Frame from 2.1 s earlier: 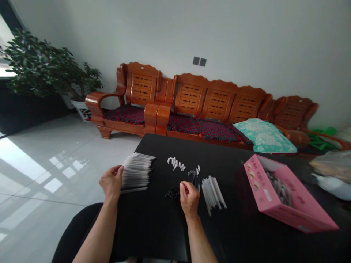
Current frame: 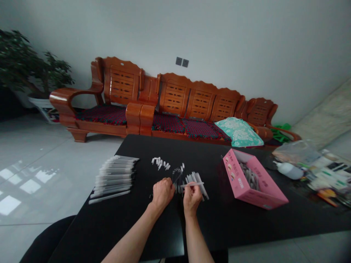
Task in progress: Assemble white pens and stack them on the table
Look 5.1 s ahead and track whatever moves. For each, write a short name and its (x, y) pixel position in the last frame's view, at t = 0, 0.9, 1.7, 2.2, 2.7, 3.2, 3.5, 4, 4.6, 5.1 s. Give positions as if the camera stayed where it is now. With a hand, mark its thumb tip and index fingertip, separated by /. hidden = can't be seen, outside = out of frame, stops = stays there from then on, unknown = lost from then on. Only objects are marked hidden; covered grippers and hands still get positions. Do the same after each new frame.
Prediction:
white pen barrel: (192, 184) (194, 175) (174, 179) (180, 179) (177, 177) stops
left hand: (171, 184)/(171, 187) (158, 182)/(160, 183) (160, 183)/(162, 179) (161, 184)/(164, 183) (160, 180)/(159, 178) (161, 182)/(160, 181) (161, 182)/(160, 180) (161, 181)/(161, 179) stops
right hand: (188, 185)/(188, 185) (190, 174)/(191, 174) (170, 179)/(170, 179) (180, 180)/(179, 179) (177, 178)/(176, 177) (173, 178)/(173, 177) stops

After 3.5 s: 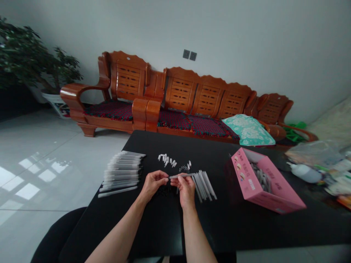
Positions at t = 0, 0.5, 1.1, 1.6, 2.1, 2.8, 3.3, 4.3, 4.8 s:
left hand: (169, 179)/(168, 177) (168, 178)/(168, 176) (169, 177)/(169, 176) (170, 179)/(168, 174) (168, 176)/(168, 180) (170, 178)/(169, 175) (168, 176)/(169, 178) (169, 179)/(169, 178) (168, 165)/(169, 162)

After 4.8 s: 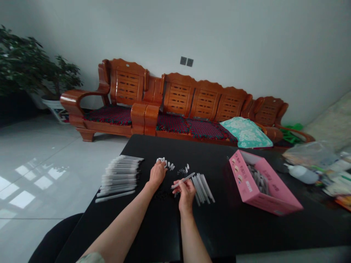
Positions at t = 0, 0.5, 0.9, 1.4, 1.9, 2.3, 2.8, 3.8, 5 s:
white pen barrel: (184, 180) (173, 178) (163, 182) (164, 183) (166, 183) (160, 177) hidden hidden hidden
small white pen cap: (163, 163) (159, 172) (155, 172) (157, 174) (160, 175) hidden hidden hidden hidden
left hand: (166, 169)/(167, 166) (158, 171)/(160, 168) (154, 170)/(155, 168) (157, 172)/(159, 171) (159, 173)/(161, 172) (148, 167)/(148, 165) unknown
right hand: (181, 180)/(180, 182) (173, 183)/(171, 177) (166, 187)/(163, 181) (167, 186)/(163, 182) (168, 186)/(163, 183) (169, 185)/(168, 180) (171, 185)/(170, 181) (192, 183)/(191, 184) (191, 185)/(191, 185)

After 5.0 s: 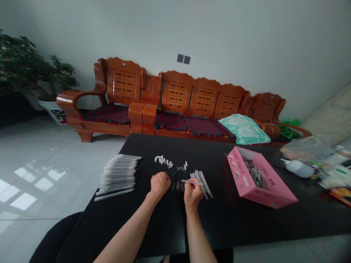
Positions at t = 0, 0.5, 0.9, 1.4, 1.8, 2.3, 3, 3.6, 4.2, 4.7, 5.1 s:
white pen barrel: (192, 182) (190, 173) (188, 175) (186, 176) (187, 176) (185, 176) (185, 177) (183, 177) (180, 176) stops
small black pen tip: hidden hidden hidden hidden hidden hidden hidden (163, 184) (164, 177) stops
left hand: (167, 179)/(167, 180) (158, 175)/(163, 175) (158, 175)/(163, 175) (159, 175)/(164, 175) (160, 176)/(165, 176) (163, 176)/(167, 176) (161, 170)/(163, 168) (164, 183)/(164, 184) (163, 177)/(165, 175) (166, 178)/(166, 177) (166, 178)/(166, 178)
right hand: (188, 181)/(188, 182) (190, 173)/(190, 173) (188, 174)/(188, 174) (187, 174)/(187, 174) (187, 174)/(188, 175) (184, 174)/(184, 175) (186, 176)/(185, 176) (184, 177)/(183, 177) (179, 176)/(178, 176) stops

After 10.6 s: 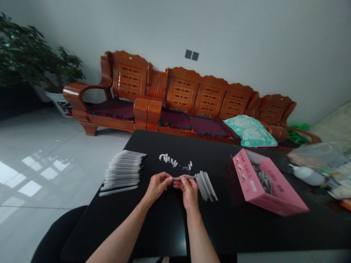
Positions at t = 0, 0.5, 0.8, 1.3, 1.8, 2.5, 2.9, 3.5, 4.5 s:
white pen barrel: (184, 178) (186, 177) (187, 178) (186, 178) (182, 178) (176, 178) (173, 179) stops
small white pen cap: (160, 157) (160, 157) (162, 156) (161, 163) (159, 172) (164, 173) (163, 169) (163, 170) (167, 172)
left hand: (173, 178)/(172, 181) (168, 168)/(168, 165) (163, 160)/(165, 154) (156, 171)/(161, 165) (158, 170)/(160, 168) (164, 173)/(165, 173) (161, 168)/(164, 166) (164, 168)/(167, 166) (167, 169)/(170, 167)

